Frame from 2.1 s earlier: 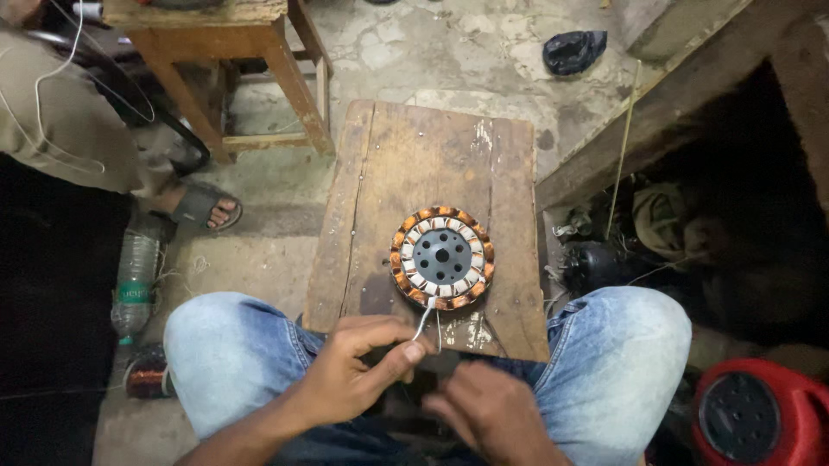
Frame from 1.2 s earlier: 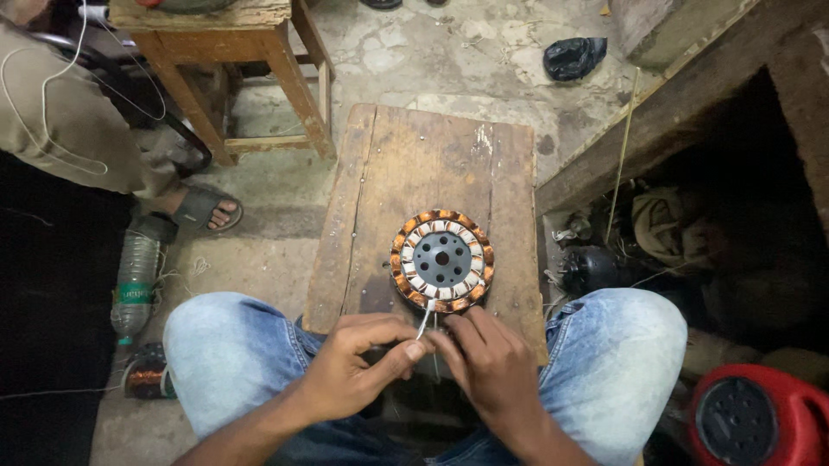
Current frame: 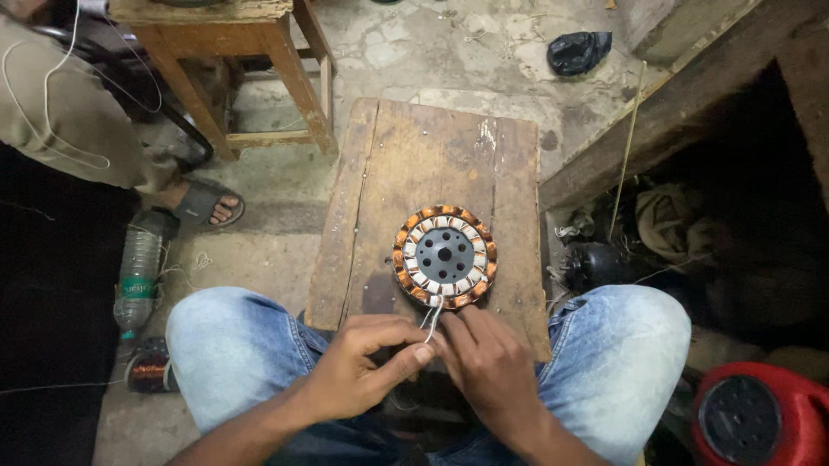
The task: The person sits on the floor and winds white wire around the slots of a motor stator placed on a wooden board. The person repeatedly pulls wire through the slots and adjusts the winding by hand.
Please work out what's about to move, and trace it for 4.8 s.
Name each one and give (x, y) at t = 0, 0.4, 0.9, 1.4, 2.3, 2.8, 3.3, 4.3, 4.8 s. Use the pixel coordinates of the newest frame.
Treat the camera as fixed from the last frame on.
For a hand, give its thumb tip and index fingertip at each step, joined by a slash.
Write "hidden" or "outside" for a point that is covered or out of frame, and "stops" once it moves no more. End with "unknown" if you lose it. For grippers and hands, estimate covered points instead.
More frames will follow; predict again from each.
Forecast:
white wire: (430, 330) (429, 346) (436, 347) (428, 312) (428, 292) (427, 289) (435, 292) (420, 369) (449, 369)
left hand: (424, 352)/(433, 348) (422, 355)/(427, 353) (422, 345)/(425, 331) (417, 323)/(436, 332) (406, 316)/(407, 297) (406, 340)/(434, 306) (407, 330)/(433, 293) (406, 327)/(430, 292) (423, 329)/(438, 290)
right hand: (439, 340)/(450, 326) (455, 441)/(455, 433) (457, 451)/(463, 442) (444, 350)/(435, 322) (439, 285)/(442, 277) (440, 278)/(445, 273) (443, 268)/(449, 261) (443, 350)/(462, 330) (451, 386)/(448, 387)

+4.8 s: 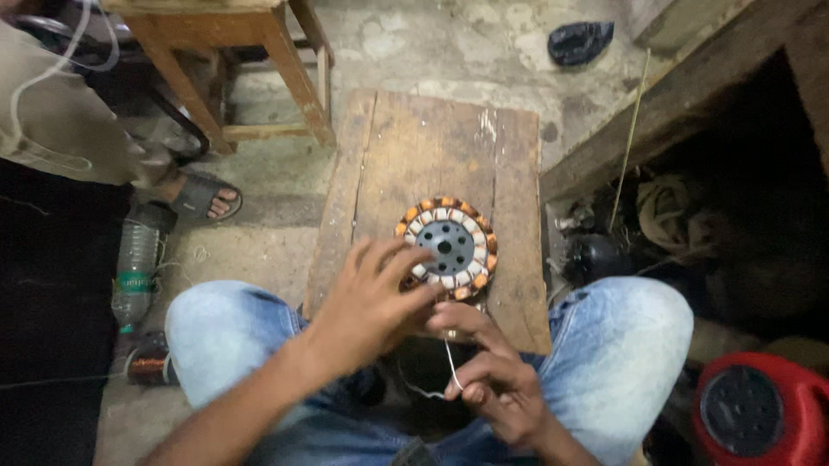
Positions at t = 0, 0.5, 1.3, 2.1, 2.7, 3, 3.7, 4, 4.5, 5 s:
white wire: (452, 364) (456, 340) (430, 335) (434, 383) (418, 339) (312, 206) (370, 186) (440, 276) (438, 286) (341, 200)
left hand: (426, 323)/(442, 284) (412, 315)/(439, 296) (406, 319)/(431, 290) (405, 399)/(395, 383) (406, 370)/(411, 352) (185, 175)/(196, 175) (249, 128)/(214, 97) (434, 284)/(440, 273) (437, 317)/(441, 259) (293, 161)/(237, 119)
right hand: (453, 381)/(450, 382) (495, 356)/(479, 376) (439, 392)/(438, 405) (521, 387)/(518, 377) (446, 345)/(449, 332) (537, 246)/(538, 236) (552, 217)/(552, 211) (470, 283)/(469, 270) (460, 297)/(461, 282) (509, 240)/(510, 232)

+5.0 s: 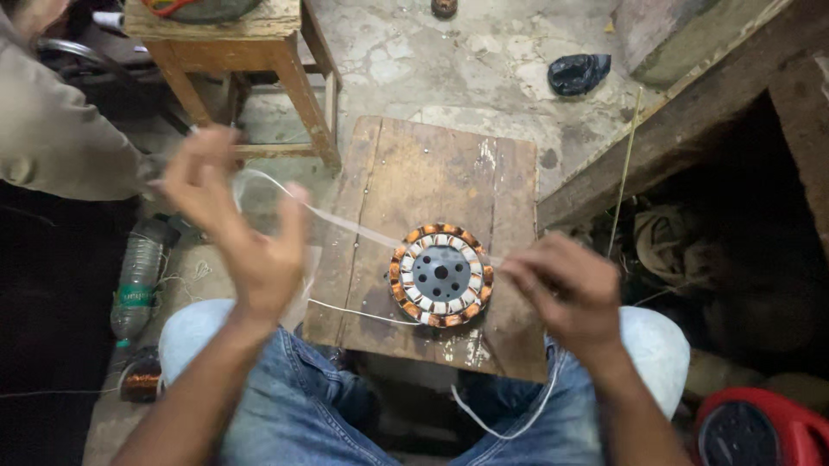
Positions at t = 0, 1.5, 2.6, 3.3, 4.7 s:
white wire: (343, 223) (410, 310) (451, 358) (445, 307) (438, 304)
left hand: (298, 186)/(247, 147) (336, 345)/(339, 357) (430, 359)/(424, 307) (434, 306)/(432, 293) (426, 307)/(427, 290)
right hand: (505, 264)/(507, 257) (527, 240)/(530, 225) (502, 342)/(485, 339) (462, 308)/(461, 289) (459, 316)/(453, 300)

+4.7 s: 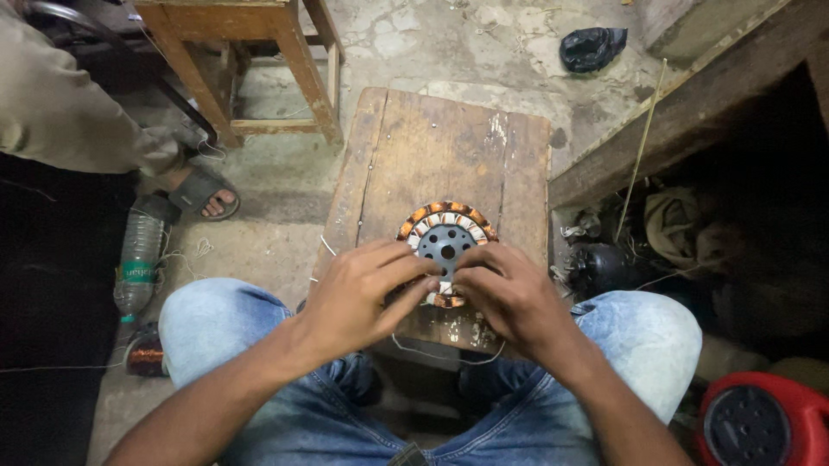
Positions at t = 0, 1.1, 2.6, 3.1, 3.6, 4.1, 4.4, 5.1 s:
white wire: (443, 283) (417, 366) (414, 331) (416, 347) (410, 349) (411, 357) stops
left hand: (431, 286)/(432, 269) (434, 376)/(439, 362) (403, 375)/(410, 368) (397, 424)/(410, 409) (391, 422)/(401, 419) (380, 440)/(394, 432) (379, 437)/(395, 432) outside/(402, 451)
right hand: (464, 296)/(458, 279) outside/(361, 449) (437, 454)/(437, 442) (422, 377)/(423, 367) (437, 340)/(451, 329) (439, 436)/(440, 418) (423, 368)/(423, 354) (437, 369)/(440, 361)

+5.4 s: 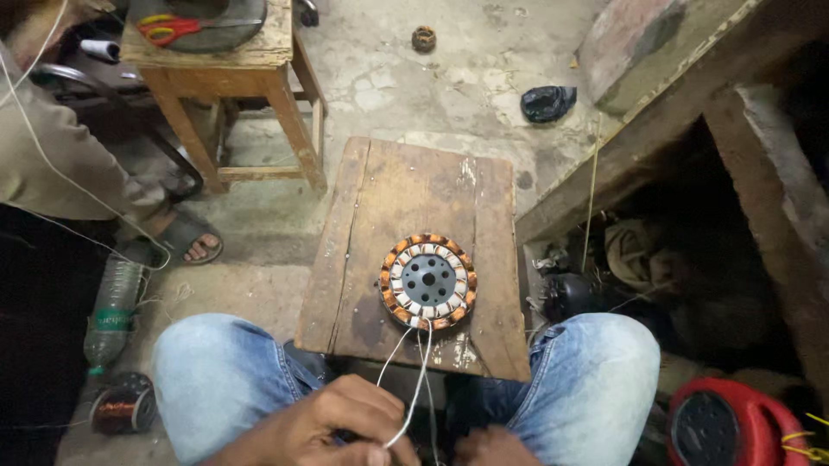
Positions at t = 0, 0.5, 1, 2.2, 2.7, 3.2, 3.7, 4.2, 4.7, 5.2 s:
white wire: (421, 375) (409, 380) (415, 279) (418, 294) (423, 375) (400, 394) (404, 354) (413, 347) (432, 409) (440, 387)
left hand: (379, 460)/(394, 463) outside (378, 184)/(388, 166) (398, 344)/(424, 318) (394, 334)/(422, 313) (386, 333)/(421, 313) (388, 330)/(422, 314) (399, 331)/(417, 305) (410, 390)/(434, 369) (400, 428)/(398, 369)
right hand: (444, 458)/(438, 437) (431, 380)/(416, 358) (432, 303)/(432, 294) (417, 359)/(427, 351) (428, 373)/(445, 355) (412, 455)/(427, 435) (402, 372)/(406, 363) (428, 391)/(419, 410) (439, 463)/(450, 451) (502, 408)/(497, 397)

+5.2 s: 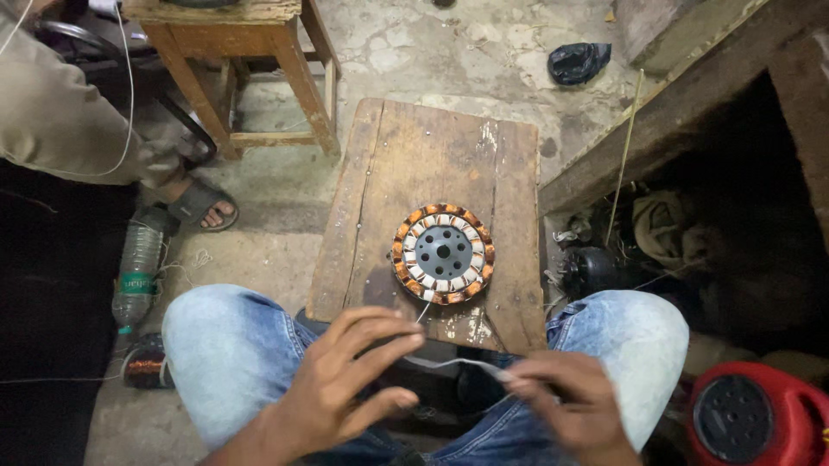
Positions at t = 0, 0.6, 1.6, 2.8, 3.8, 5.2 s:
white wire: (453, 362) (355, 283) (421, 313) (343, 223) (423, 257) (426, 288)
left hand: (411, 405)/(411, 347) (250, 254)/(241, 227) (429, 335)/(451, 299) (267, 187)/(267, 173) (359, 259)/(372, 257) (395, 291)/(404, 279)
right hand: (517, 387)/(512, 376) (519, 323)/(514, 305) (451, 314)/(456, 300) (504, 271)/(508, 261) (510, 277)/(514, 261) (481, 288)/(480, 270)

